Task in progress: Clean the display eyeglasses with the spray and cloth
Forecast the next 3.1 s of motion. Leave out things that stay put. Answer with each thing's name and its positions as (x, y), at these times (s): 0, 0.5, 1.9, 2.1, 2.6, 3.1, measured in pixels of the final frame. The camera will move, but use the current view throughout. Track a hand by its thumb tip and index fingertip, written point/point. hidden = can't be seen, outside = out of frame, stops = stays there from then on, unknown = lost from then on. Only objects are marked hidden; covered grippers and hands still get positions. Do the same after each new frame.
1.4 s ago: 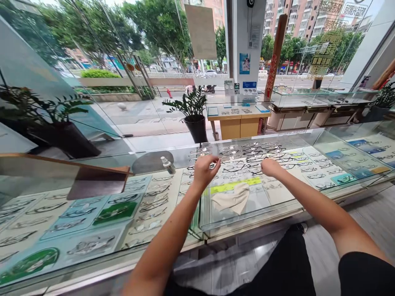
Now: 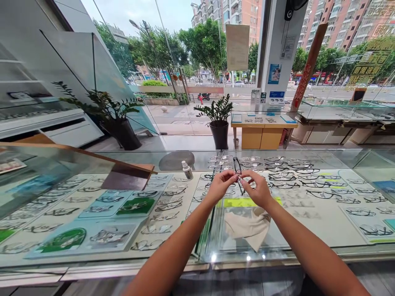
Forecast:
black-framed eyeglasses: (239, 175) (241, 178) (247, 170) (246, 171) (255, 170) (268, 166)
left hand: (239, 176)/(236, 177) (241, 178)/(237, 179) (243, 184)/(247, 179) (241, 181)/(243, 177) (226, 171)/(228, 161) (194, 168)/(183, 163)
right hand: (242, 180)/(238, 177) (241, 177)/(243, 179) (252, 171)/(255, 173) (253, 171)/(254, 172) (263, 166)/(262, 167) (268, 164)/(270, 164)

